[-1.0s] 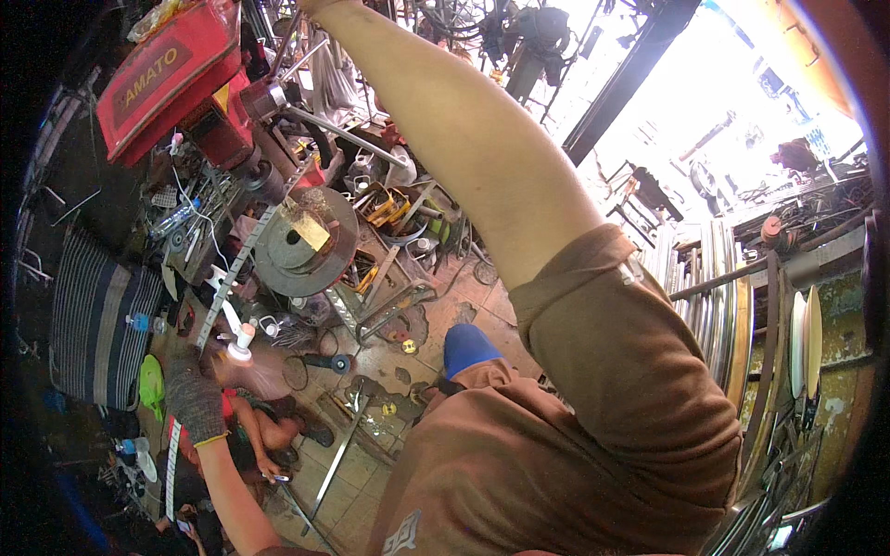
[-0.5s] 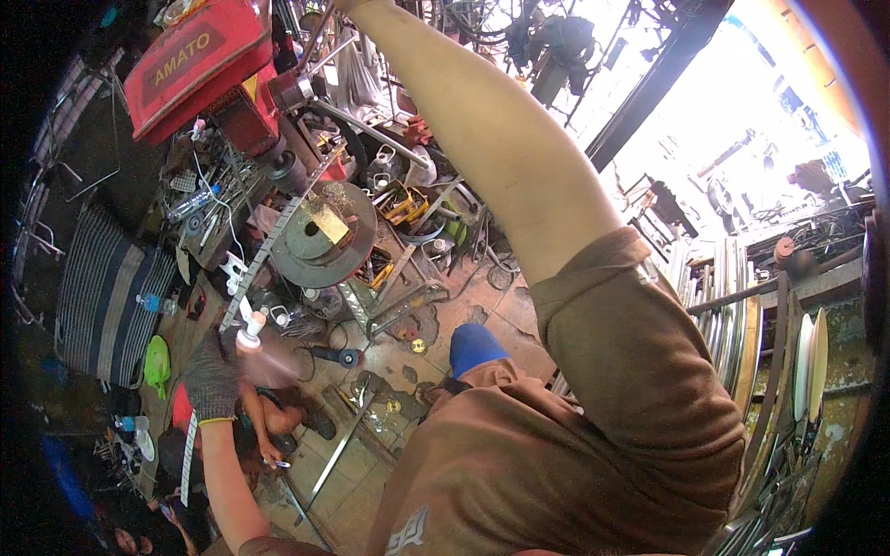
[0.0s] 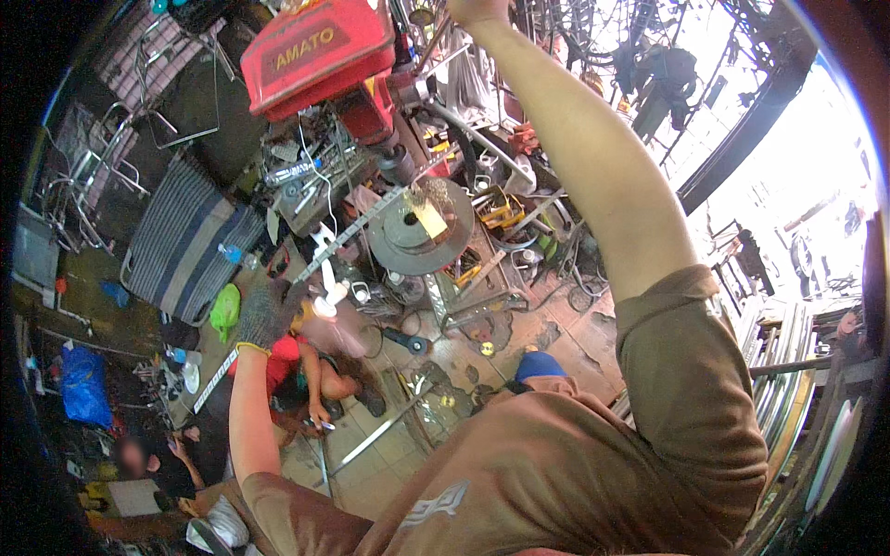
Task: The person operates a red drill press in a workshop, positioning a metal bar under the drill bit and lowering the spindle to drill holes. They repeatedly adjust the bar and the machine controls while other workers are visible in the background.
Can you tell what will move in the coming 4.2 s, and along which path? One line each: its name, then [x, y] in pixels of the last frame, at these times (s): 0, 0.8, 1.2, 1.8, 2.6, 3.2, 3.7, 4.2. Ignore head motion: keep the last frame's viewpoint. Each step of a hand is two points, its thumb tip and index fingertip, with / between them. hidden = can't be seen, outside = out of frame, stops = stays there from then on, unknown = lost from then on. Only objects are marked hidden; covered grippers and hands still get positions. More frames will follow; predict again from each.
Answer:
long metal bar: [306, 271] [314, 271] [310, 264] [329, 278] [350, 289] [345, 287] [370, 303] [389, 297]
left hand: [301, 284]/[290, 292] [307, 287]/[298, 306] [295, 285]/[284, 300] [316, 302]/[310, 308] [348, 313]/[343, 323] [342, 309]/[325, 327] [374, 318]/[365, 334] [397, 321]/[384, 333]

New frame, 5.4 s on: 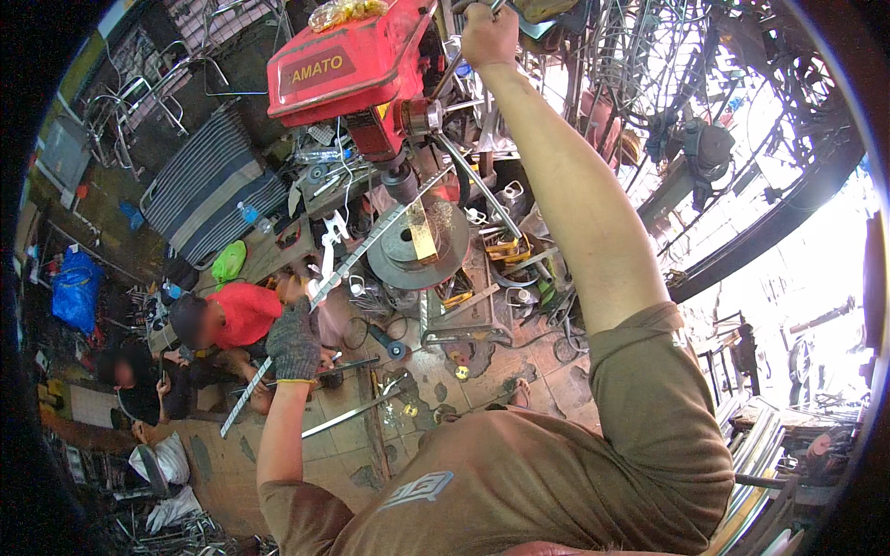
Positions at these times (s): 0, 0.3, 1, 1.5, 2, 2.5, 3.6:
long metal bar: [328, 286] [324, 287] [308, 263] [326, 262] [341, 274] [347, 290] [308, 250]
left hand: [314, 313]/[303, 310] [315, 308]/[301, 313] [297, 285]/[284, 287] [303, 293]/[287, 296] [320, 315]/[312, 314] [338, 325]/[337, 324] [291, 270]/[281, 284]
right hand: [472, 8]/[456, 17] [466, 5]/[452, 13] [470, 12]/[452, 12] [452, 8]/[445, 10] [452, 7]/[438, 7] [460, 2]/[445, 5] [456, 7]/[445, 11]

